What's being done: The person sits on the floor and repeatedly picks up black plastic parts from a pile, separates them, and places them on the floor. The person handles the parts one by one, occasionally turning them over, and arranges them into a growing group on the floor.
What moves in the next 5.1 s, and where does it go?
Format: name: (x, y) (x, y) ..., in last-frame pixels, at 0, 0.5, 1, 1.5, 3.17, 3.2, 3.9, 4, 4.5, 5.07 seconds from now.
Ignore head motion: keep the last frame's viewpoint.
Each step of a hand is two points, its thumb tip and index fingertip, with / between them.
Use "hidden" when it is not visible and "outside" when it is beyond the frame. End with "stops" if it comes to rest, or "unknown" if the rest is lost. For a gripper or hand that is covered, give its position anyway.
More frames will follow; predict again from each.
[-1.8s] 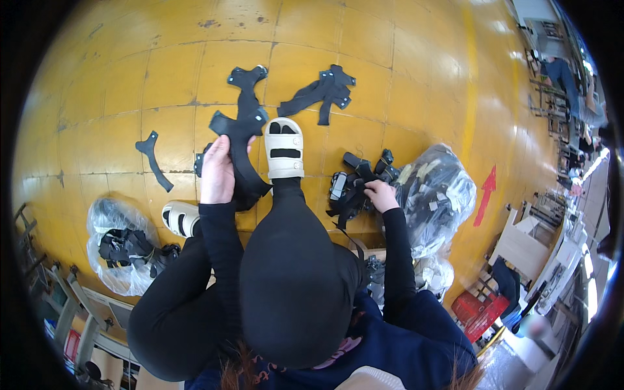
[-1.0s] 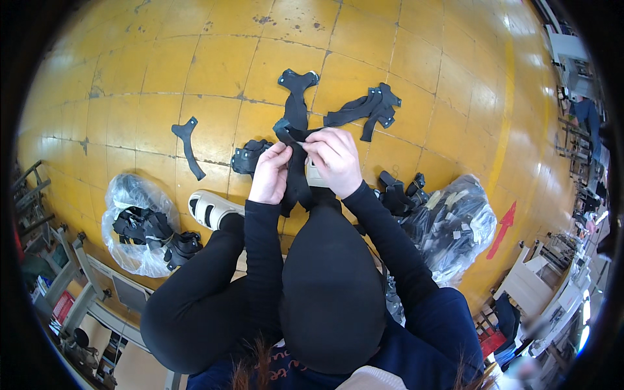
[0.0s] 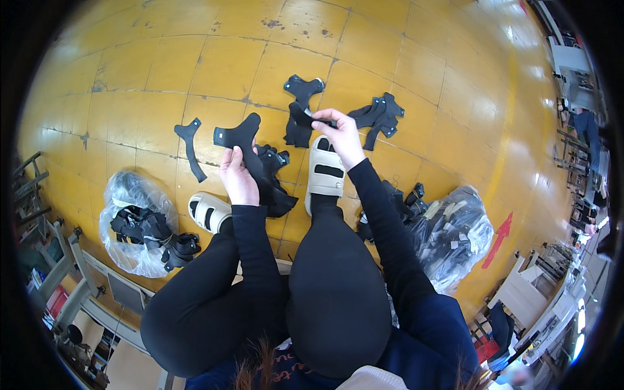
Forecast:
black Y-shaped part: hidden hidden hidden hidden (319, 166) (321, 167) (238, 135) (201, 142) (169, 156) (169, 156)
stack of black Y-shaped parts: (249, 154) (296, 147) (304, 152) (300, 155) (344, 127) (339, 138) (308, 158) (306, 160) (315, 149) (302, 161)
black Y-shaped part: (304, 118) (376, 111) (376, 111) (376, 111) hidden hidden hidden hidden hidden hidden
left hand: (236, 146)/(239, 138) (286, 144)/(286, 140) (298, 150)/(296, 142) (290, 151)/(294, 146) (303, 153)/(307, 151) (308, 155)/(312, 152) (225, 143)/(234, 141) (189, 151)/(196, 148) (293, 135)/(314, 140) (294, 142)/(306, 133)
right hand: (314, 126)/(314, 119) (407, 133)/(416, 128) (327, 143)/(328, 127) (318, 149)/(317, 142) (361, 133)/(360, 128) (352, 137)/(351, 132) (318, 165)/(314, 151) (316, 167)/(312, 154) (332, 155)/(334, 138) (327, 168)/(330, 165)

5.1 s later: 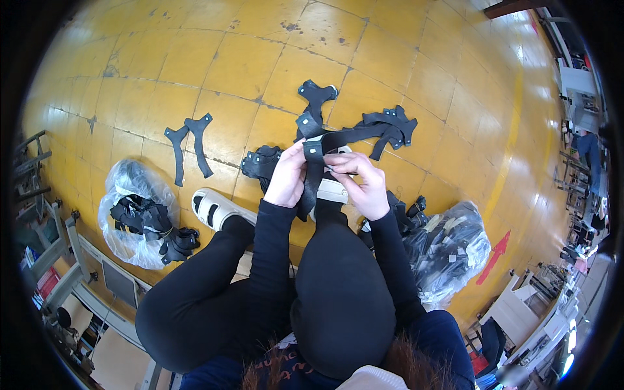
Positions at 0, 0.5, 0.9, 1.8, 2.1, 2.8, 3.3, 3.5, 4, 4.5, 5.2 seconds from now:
stack of black Y-shaped parts: (312, 166) (304, 144) (320, 148) (373, 144) (404, 157) (387, 140) hidden hidden hidden hidden hidden
black Y-shaped part: (336, 140) (404, 150) hidden hidden hidden hidden hidden hidden hidden hidden hidden
stack of black Y-shaped parts: hidden hidden hidden hidden (275, 169) (284, 165) (306, 143) (316, 141) (318, 146) (319, 139) (308, 135)
black Y-shaped part: hidden hidden hidden hidden hidden hidden hidden hidden (337, 148) (327, 168) (387, 146)
left hand: (304, 146)/(317, 138) (295, 137)/(308, 137) (319, 147)/(324, 152) (302, 153)/(295, 143) (282, 177)/(261, 179) (289, 174)/(283, 175) (304, 157)/(301, 137) (318, 152)/(309, 127) (318, 148)/(317, 132) (302, 138)/(311, 124) (298, 144)/(302, 124)
right hand: (335, 174)/(339, 172) (422, 146)/(426, 137) (355, 144)/(359, 126) (390, 143)/(390, 138) (421, 149)/(424, 138) (342, 168)/(339, 155) (335, 150)/(336, 128) (345, 141)/(345, 123) (343, 149)/(347, 147) (346, 162)/(351, 155) (419, 150)/(431, 139)

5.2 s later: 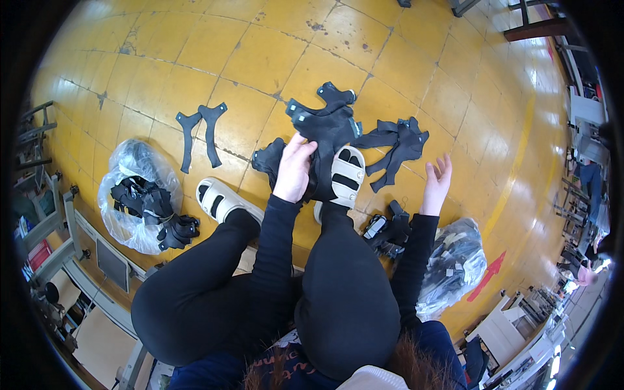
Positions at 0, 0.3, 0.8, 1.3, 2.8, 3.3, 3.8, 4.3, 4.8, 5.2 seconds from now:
stack of black Y-shaped parts: (325, 136) (342, 145) (317, 135) (322, 141) (312, 135) (318, 137) (324, 134) (277, 137) (314, 139) (343, 157)
black Y-shaped part: hidden hidden (376, 175) (383, 150) hidden hidden hidden hidden hidden hidden
black Y-shaped part with pale back: hidden hidden hidden hidden (365, 197) (393, 146) (386, 142) stops
black Y-shaped part: hidden hidden hidden hidden hidden hidden (330, 167) (400, 193) (405, 235) hidden
left hand: (314, 144)/(320, 126) (336, 152)/(342, 138) (302, 133)/(306, 122) (315, 139)/(319, 125) (304, 134)/(310, 121) (311, 139)/(317, 126) (303, 132)/(320, 126) (273, 129)/(274, 119) (307, 137)/(317, 126) (339, 158)/(347, 149)
right hand: (429, 163)/(441, 154) (367, 151)/(371, 131) (378, 175)/(382, 172) (395, 154)/(403, 138) (397, 185)/(399, 179) (398, 159)/(403, 146) (341, 173)/(347, 169) (428, 193)/(431, 190) (418, 246)/(419, 244) (404, 195)/(402, 189)

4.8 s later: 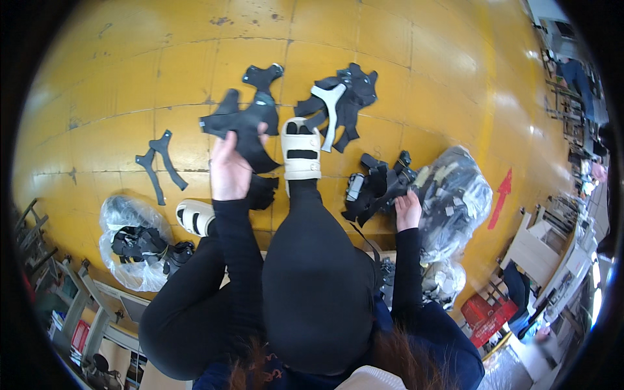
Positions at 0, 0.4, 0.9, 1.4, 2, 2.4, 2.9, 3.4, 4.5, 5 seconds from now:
stack of black Y-shaped parts: (242, 129) (277, 134) (289, 139) (299, 132) (266, 124) (268, 130) hidden hidden hidden hidden
black Y-shaped part: hidden hidden hidden hidden hidden hidden (261, 122) (153, 152) stops
black Y-shaped part: hidden hidden hidden hidden hidden hidden (295, 116) (311, 107) (165, 163) (168, 161)
left hand: (232, 131)/(242, 115) (271, 137)/(279, 124) (282, 142)/(290, 127) (318, 159)/(315, 138) (287, 138)/(283, 123) (291, 143)/(287, 122) (266, 132)/(254, 115) (190, 178)/(185, 177) (176, 171)/(155, 175) (247, 166)/(237, 175)
right hand: (410, 192)/(411, 190) (367, 146)/(364, 140) (322, 135)/(320, 132) (363, 111)/(362, 108) (335, 112)/(330, 100) (299, 129)/(289, 119) (308, 119)/(302, 114) (322, 113)/(325, 114) (313, 116)/(307, 106) (303, 128)/(296, 125)

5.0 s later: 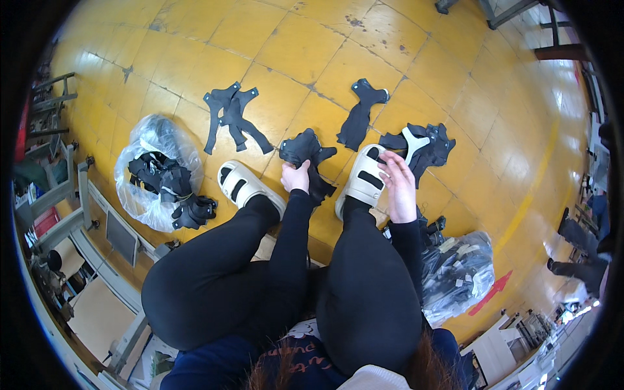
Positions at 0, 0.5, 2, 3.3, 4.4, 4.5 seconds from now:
black Y-shaped part: (226, 98) (226, 98) (226, 98) (226, 98) (223, 85) (224, 85)
stack of black Y-shaped parts: (304, 154) (315, 154) (366, 148) (363, 162) (383, 173) (383, 173)
black Y-shaped part: hidden hidden hidden (324, 174) (319, 160) (319, 160)
left hand: (309, 162)/(293, 164) (319, 164)/(321, 160) (366, 168)/(364, 174) (332, 157)/(331, 141) (239, 102)/(229, 92) (239, 104)/(230, 92)
right hand: (392, 161)/(386, 154) (365, 167)/(359, 161) (324, 155)/(320, 159) (364, 157)/(361, 153) (378, 163)/(375, 169) (378, 162)/(375, 168)

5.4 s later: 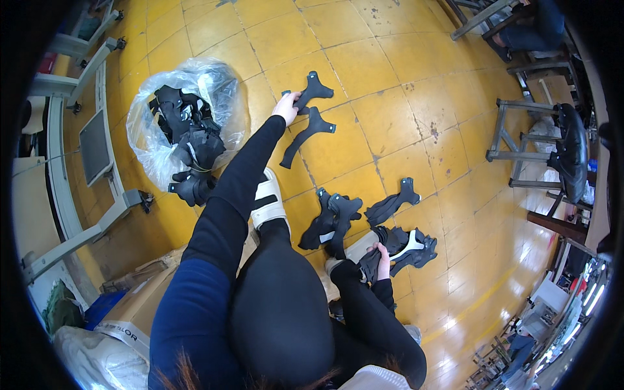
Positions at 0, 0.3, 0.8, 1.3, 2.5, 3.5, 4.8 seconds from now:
black Y-shaped part: (310, 93) (321, 96) (318, 123) (328, 123) (303, 118) stops
stack of black Y-shaped parts: (380, 252) (385, 256) (381, 253) (382, 255) (386, 193) (401, 212) (415, 213)
left hand: (301, 107)/(303, 93) (309, 109)/(305, 95) (313, 137)/(308, 132) (313, 135)/(317, 124) (378, 202)/(386, 206) (388, 204)/(400, 200) (377, 197)/(379, 183)
right hand: (381, 244)/(376, 246) (385, 247)/(380, 250) (384, 245)/(378, 249) (384, 247)/(378, 250) (367, 215)/(364, 208) (371, 227)/(375, 215) (415, 217)/(409, 209)

